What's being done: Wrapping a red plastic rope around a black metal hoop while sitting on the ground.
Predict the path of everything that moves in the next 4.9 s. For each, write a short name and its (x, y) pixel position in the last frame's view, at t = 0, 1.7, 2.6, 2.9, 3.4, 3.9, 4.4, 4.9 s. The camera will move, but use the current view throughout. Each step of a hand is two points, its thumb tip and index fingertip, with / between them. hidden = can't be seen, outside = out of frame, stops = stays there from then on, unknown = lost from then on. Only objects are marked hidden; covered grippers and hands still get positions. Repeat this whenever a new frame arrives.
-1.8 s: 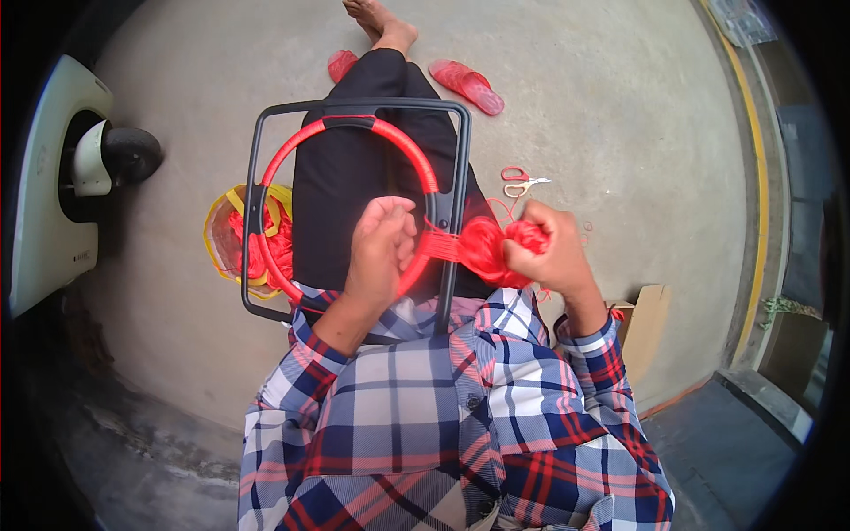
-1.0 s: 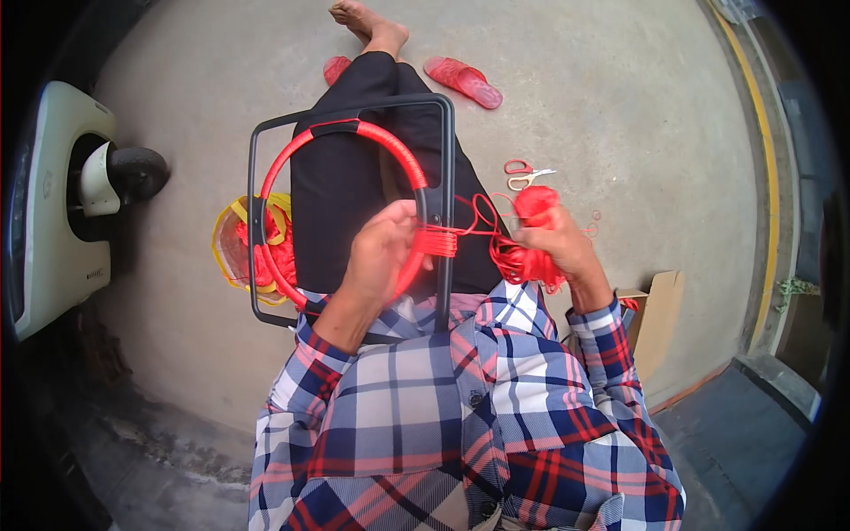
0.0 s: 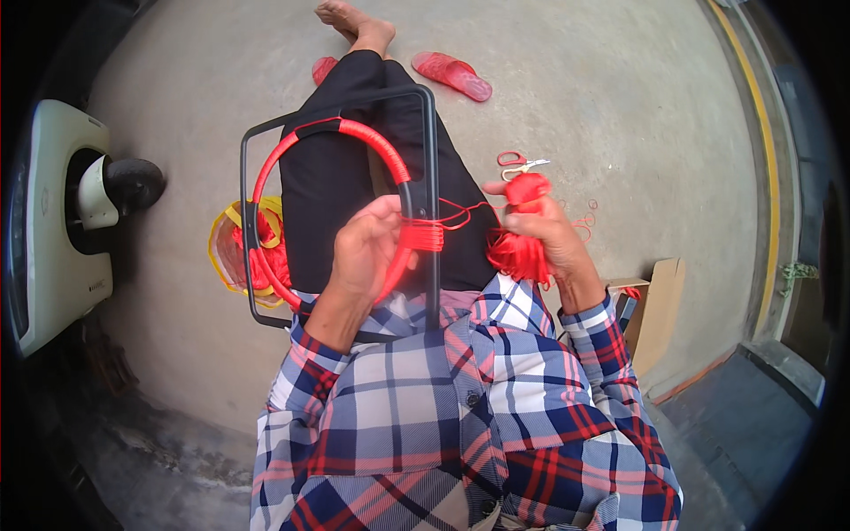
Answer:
bundle of red plastic rope: (522, 232) (422, 169) (619, 228) (526, 231) (499, 331) (465, 230) (431, 191) (542, 217)
left hand: (386, 221)/(418, 201) (397, 227)/(395, 193) (412, 216)/(427, 193) (420, 227)/(419, 217) (433, 218)/(409, 193) (400, 200)/(429, 209) (378, 213)/(395, 206) (406, 213)/(430, 189)
right hand: (509, 220)/(492, 193) (449, 184)/(461, 150) (633, 195)/(614, 178) (510, 219)/(509, 205) (526, 373)/(456, 320) (458, 214)/(447, 180) (451, 218)/(449, 173) (534, 196)/(518, 174)

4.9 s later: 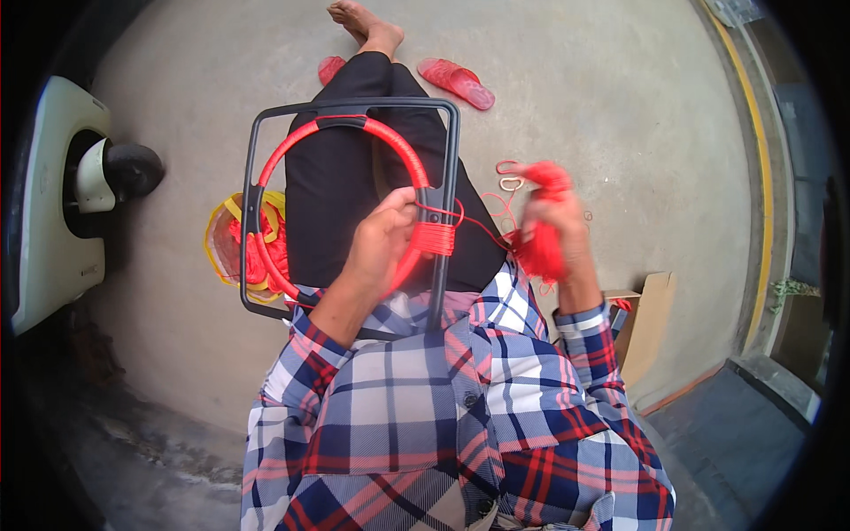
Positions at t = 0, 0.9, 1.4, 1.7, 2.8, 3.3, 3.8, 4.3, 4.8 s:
bundle of red plastic rope: (542, 223) (577, 241) (434, 184) (390, 178) (484, 238) (583, 226) (514, 269) (455, 230) (403, 198)
left hand: (411, 213)/(434, 191) (398, 219)/(404, 217) (378, 199)/(389, 172) (405, 229)/(411, 193) (419, 226)/(424, 215) (417, 219)/(423, 218) (389, 187)/(428, 196) (398, 202)/(410, 196) (391, 208)/(390, 198)
right hand: (535, 202)/(519, 181) (582, 219)/(579, 212) (441, 209)/(435, 165) (456, 204)/(470, 173) (480, 220)/(478, 209) (580, 204)/(583, 190) (511, 281)/(497, 254) (464, 208)/(468, 150) (407, 222)/(394, 180)

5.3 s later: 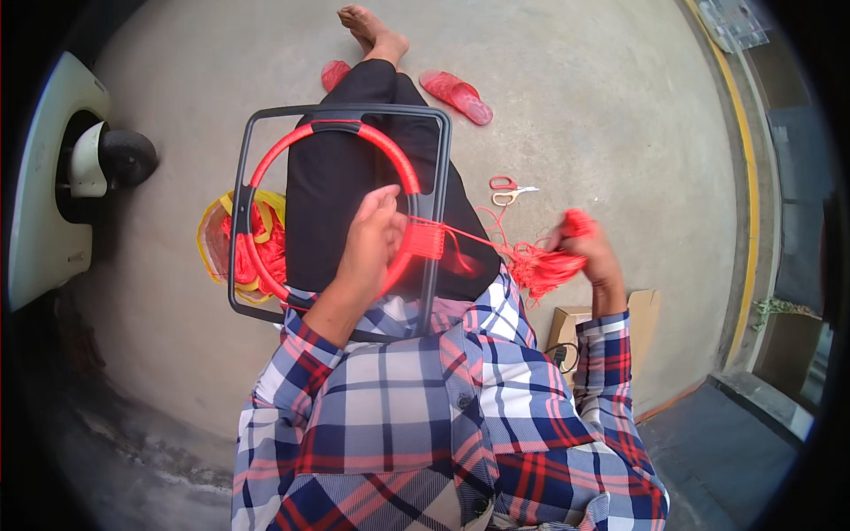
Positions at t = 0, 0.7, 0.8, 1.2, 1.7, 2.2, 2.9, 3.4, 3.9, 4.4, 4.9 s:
bundle of red plastic rope: (558, 255) (512, 248) (522, 254) (522, 270) (409, 208) (395, 185) (407, 181) (625, 275) (509, 236) (534, 336) (453, 235)
left hand: (390, 200)/(401, 193) (398, 217)/(421, 206) (402, 214)/(424, 208) (397, 225)/(421, 218) (388, 207)/(391, 180) (412, 239)/(426, 218) (410, 214)/(432, 209) (412, 215)/(425, 204) (417, 230)/(420, 224) (425, 217)/(400, 197) (391, 197)/(413, 204)
right hand: (568, 245)/(560, 234) (492, 227)/(495, 230) (508, 230)/(511, 236) (503, 259)/(507, 264) (425, 221)/(419, 192) (423, 234)/(430, 207) (433, 234)/(439, 203) (650, 269)/(635, 242) (488, 220)/(491, 219) (567, 357)/(510, 327) (459, 218)/(457, 187)

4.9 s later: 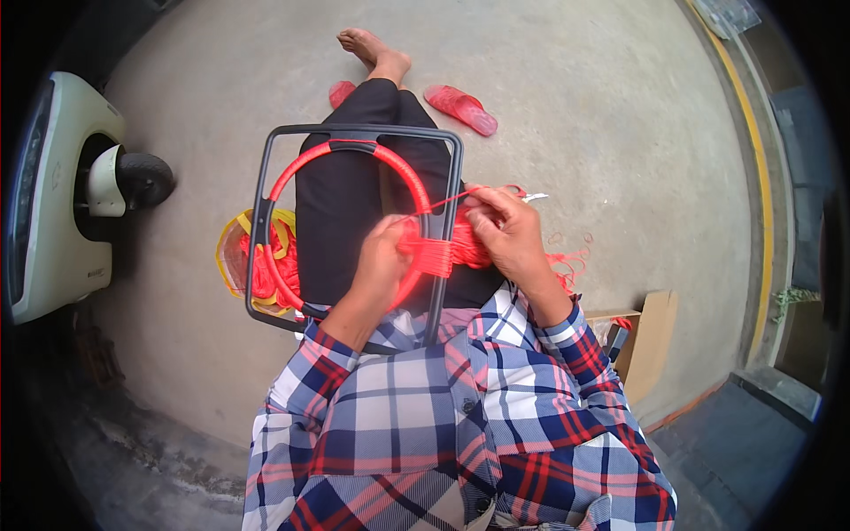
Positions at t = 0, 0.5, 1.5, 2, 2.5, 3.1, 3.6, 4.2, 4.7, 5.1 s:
bundle of red plastic rope: (460, 244) (414, 213) (505, 265) (586, 252) (469, 192) (393, 201) (650, 267) (503, 244) (477, 283) (463, 241)
left hand: (398, 211)/(420, 216) (393, 221)/(407, 215) (410, 235)/(427, 227) (416, 231)/(438, 239) (386, 211)/(405, 198) (426, 247)/(438, 221) (417, 232)/(429, 215) (423, 241)/(428, 235) (391, 210)/(413, 220) (400, 218)/(420, 217)
right hand: (465, 228)/(461, 198) (431, 239)/(423, 203) (480, 257)/(484, 260) (599, 234)/(594, 234) (474, 209)/(473, 182) (438, 248)/(446, 220) (680, 256)/(668, 227) (479, 242)/(489, 238) (484, 318)/(463, 293) (483, 233)/(475, 210)

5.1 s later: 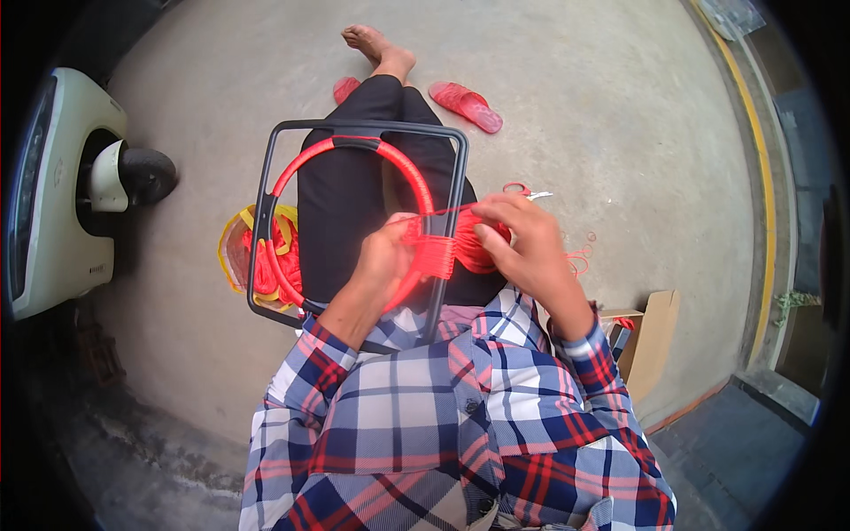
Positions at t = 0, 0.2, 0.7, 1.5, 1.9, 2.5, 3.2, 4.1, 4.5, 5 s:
bundle of red plastic rope: (467, 239) (445, 214) (440, 212) (413, 203) (436, 211) (491, 257) (555, 264) (384, 198) (497, 223) (532, 253)
left hand: (405, 215)/(425, 214) (397, 218)/(409, 211) (393, 218)/(405, 211) (375, 214)/(392, 205) (385, 216)/(397, 214) (413, 231)/(436, 211) (403, 235)/(428, 216) (415, 237)/(421, 208) (425, 241)/(437, 227) (424, 235)/(434, 224)
right hand: (488, 230)/(480, 207) (611, 406)/(636, 401) unknown

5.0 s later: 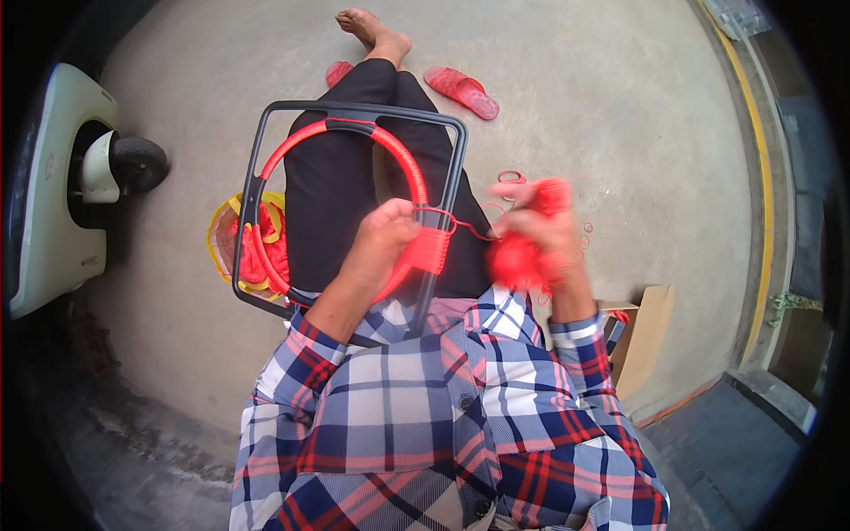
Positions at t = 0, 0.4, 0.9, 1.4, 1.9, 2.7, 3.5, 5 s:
bundle of red plastic rope: (529, 242) (511, 253) (644, 241) (454, 235) (479, 169) (498, 250) (473, 255) (379, 192)
left hand: (417, 222)/(427, 210) (419, 228)/(419, 222) (397, 192)/(426, 207) (392, 200)/(417, 197) (374, 196)/(381, 182) (401, 224)/(433, 201) (404, 240)/(424, 236) (417, 234)/(420, 196)
right hand: (516, 213)/(519, 200) (492, 237)/(501, 223) (670, 242)/(665, 216) (465, 200)/(486, 136) (508, 151)/(506, 151) (472, 250)/(457, 231) (447, 246)/(459, 244) (440, 242)/(447, 218)

